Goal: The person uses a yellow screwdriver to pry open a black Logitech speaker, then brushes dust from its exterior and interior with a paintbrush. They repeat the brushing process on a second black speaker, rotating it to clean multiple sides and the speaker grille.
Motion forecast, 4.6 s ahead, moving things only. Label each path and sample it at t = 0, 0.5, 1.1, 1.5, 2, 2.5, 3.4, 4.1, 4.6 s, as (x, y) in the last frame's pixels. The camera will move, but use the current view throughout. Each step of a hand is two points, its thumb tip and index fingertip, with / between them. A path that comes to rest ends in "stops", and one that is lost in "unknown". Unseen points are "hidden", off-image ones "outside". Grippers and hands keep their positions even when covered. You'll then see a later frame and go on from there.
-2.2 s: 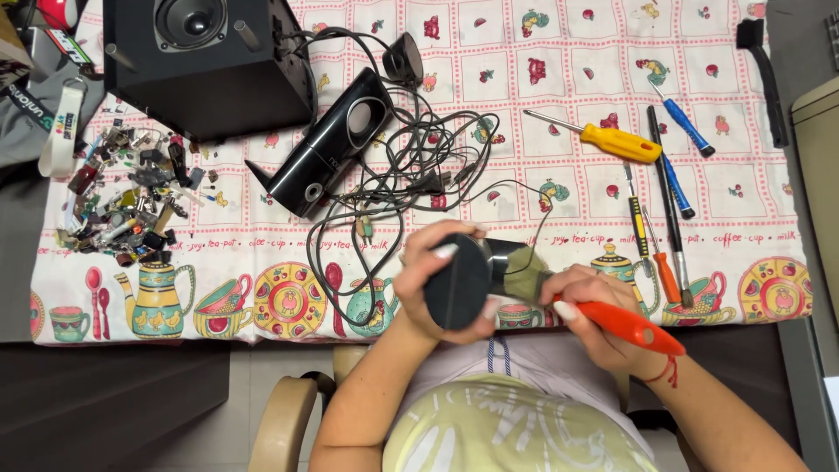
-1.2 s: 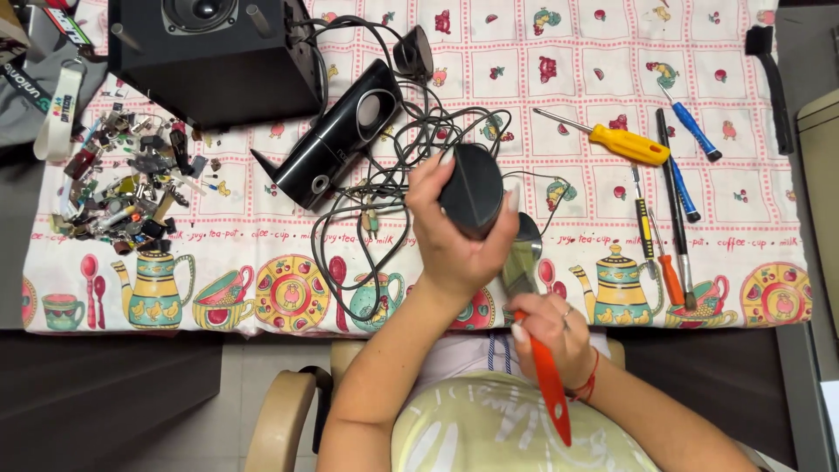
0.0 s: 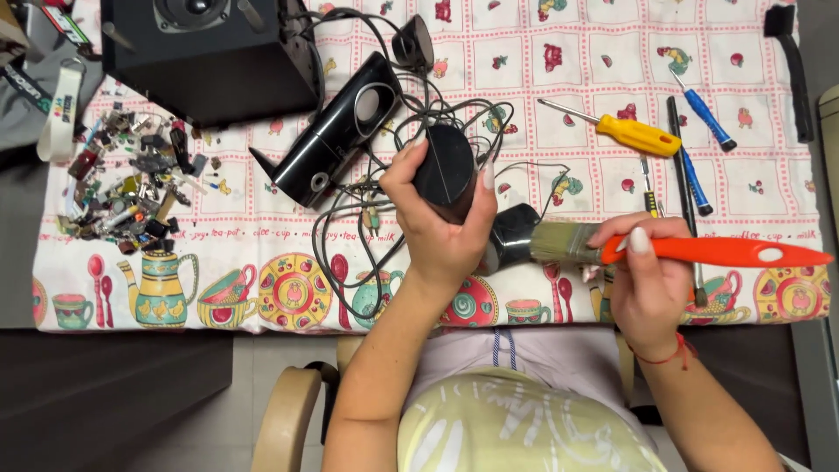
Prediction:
left hand: (483, 180)/(421, 145) (533, 234)/(477, 185) (553, 230)/(501, 180) (349, 173)/(344, 164) (327, 171)/(377, 157) (325, 173)/(370, 159) (327, 167)/(374, 152) (335, 176)/(385, 162) (329, 177)/(376, 162)
right hand: (639, 236)/(634, 239) (607, 205)/(612, 209) (580, 228)/(575, 234) (703, 212)/(696, 219) (638, 288)/(605, 271) (575, 297)/(537, 306) (618, 246)/(584, 265) (662, 288)/(622, 291) (570, 361)/(536, 371)

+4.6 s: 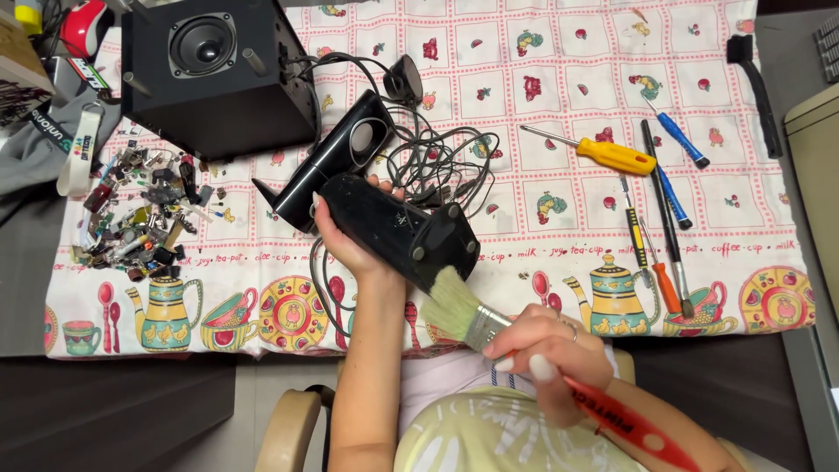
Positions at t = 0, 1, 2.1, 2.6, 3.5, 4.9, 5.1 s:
left hand: (319, 199)/(363, 183) (325, 191)/(365, 182) (337, 202)/(385, 184) (359, 217)/(343, 190) (353, 211)/(341, 191) (444, 179)/(455, 183) (442, 179)/(453, 195)
right hand: (541, 359)/(515, 373) (601, 216)/(565, 247) (607, 287)/(579, 303) (477, 325)/(491, 329) (508, 371)/(527, 377) (474, 290)/(458, 264) (515, 255)/(503, 222)

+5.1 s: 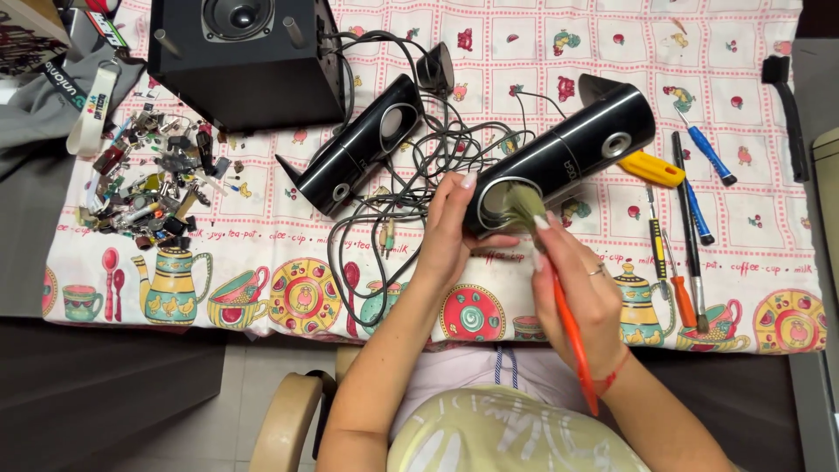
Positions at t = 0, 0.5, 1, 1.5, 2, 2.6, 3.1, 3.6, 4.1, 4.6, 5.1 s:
left hand: (472, 176)/(479, 194) (491, 192)/(487, 193) (501, 199)/(491, 189) (483, 193)/(481, 191) (476, 188)/(476, 188) (471, 180)/(471, 186) (465, 176)/(471, 185) stops
right hand: (547, 261)/(538, 226) (531, 273)/(520, 241) (565, 266)/(546, 245) (563, 260)/(546, 248) (549, 266)/(522, 251) (540, 262)/(525, 243) (596, 335)/(587, 303) (607, 226)/(641, 243) (691, 240)/(710, 242) (691, 244)/(713, 252) (745, 208)/(766, 212)

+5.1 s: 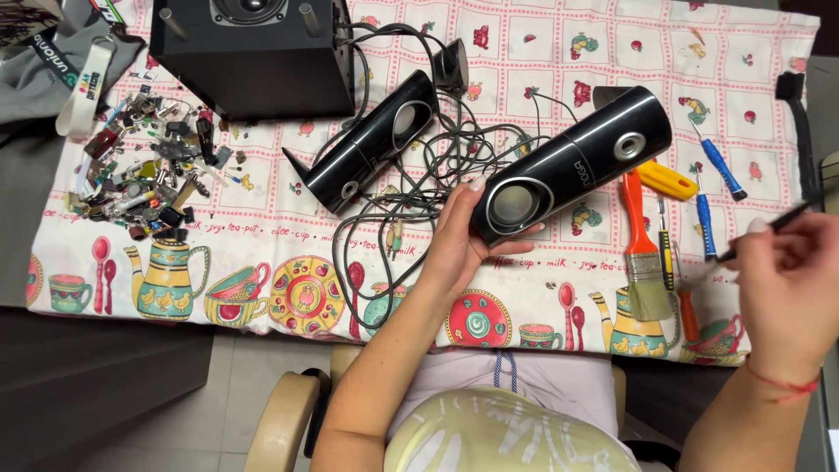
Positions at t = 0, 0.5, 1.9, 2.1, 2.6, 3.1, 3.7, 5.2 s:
left hand: (479, 185)/(482, 196) (478, 187)/(497, 191) (501, 197)/(494, 213) (491, 193)/(505, 200) (495, 197)/(497, 212) (501, 199)/(499, 206) (494, 192)/(493, 197) (504, 195)/(490, 188)
right hand: (759, 225)/(781, 230) (583, 277)/(597, 272) (586, 274)/(583, 273) (583, 277)/(572, 261) (578, 281)/(565, 264) (592, 250)/(595, 250) (561, 240)/(570, 250) (560, 275)/(565, 268)

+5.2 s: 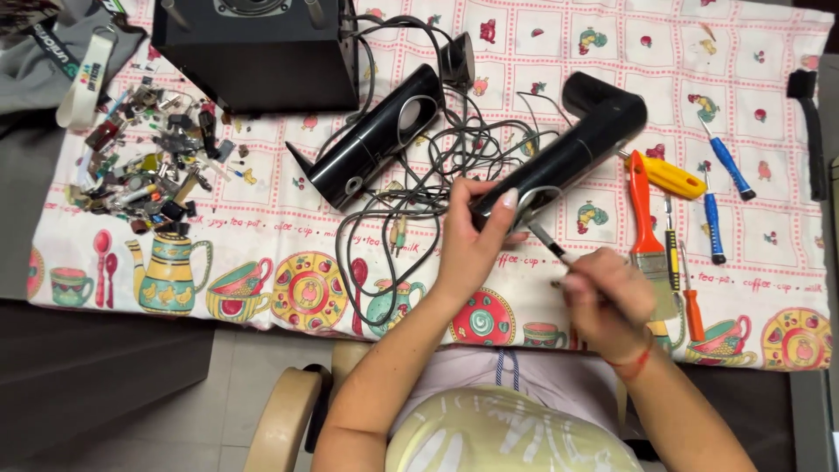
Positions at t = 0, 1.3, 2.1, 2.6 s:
left hand: (510, 196)/(496, 189) (501, 193)/(496, 203) (478, 182)/(499, 183) (484, 189)/(491, 193)
right hand: (566, 278)/(570, 272) (599, 289)/(584, 263) (708, 294)/(679, 289) (789, 317)/(766, 302)

